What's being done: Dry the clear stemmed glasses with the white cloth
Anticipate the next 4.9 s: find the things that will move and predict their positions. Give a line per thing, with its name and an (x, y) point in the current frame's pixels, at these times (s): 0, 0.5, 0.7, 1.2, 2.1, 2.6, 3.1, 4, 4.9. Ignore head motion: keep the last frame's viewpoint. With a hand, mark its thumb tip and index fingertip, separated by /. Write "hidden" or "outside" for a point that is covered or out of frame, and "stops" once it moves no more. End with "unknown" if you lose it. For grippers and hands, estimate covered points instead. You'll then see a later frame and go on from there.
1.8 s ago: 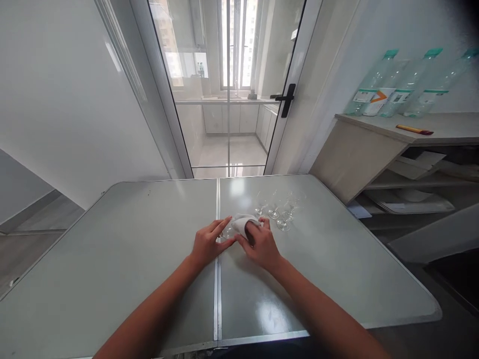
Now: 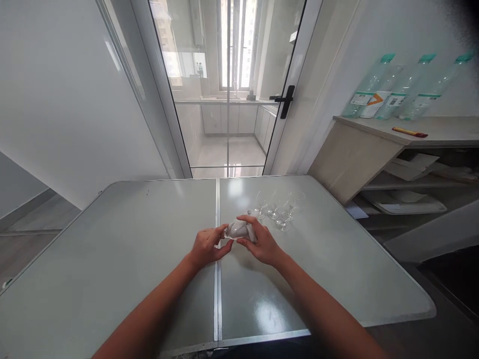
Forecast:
clear stemmed glass: (233, 232) (233, 233) (238, 234) (235, 232) (238, 235) (233, 235) (227, 223) (225, 216) (223, 230)
white cloth: (241, 230) (242, 230) (248, 232) (243, 233) (247, 234) (235, 230) (243, 219) (233, 239) (231, 240)
left hand: (229, 240)/(230, 225) (232, 241)/(231, 229) (234, 239)/(233, 234) (230, 241)/(232, 230) (229, 239)/(231, 236) (229, 240)/(222, 229) (224, 225)/(211, 224) (226, 227)/(222, 211) (225, 230)/(221, 214)
right hand: (238, 239)/(238, 220) (238, 238)/(238, 223) (238, 243)/(244, 229) (241, 231)/(238, 217) (244, 243)/(242, 227) (253, 219)/(235, 214) (244, 235)/(241, 213) (232, 231)/(229, 219) (231, 239)/(225, 231)

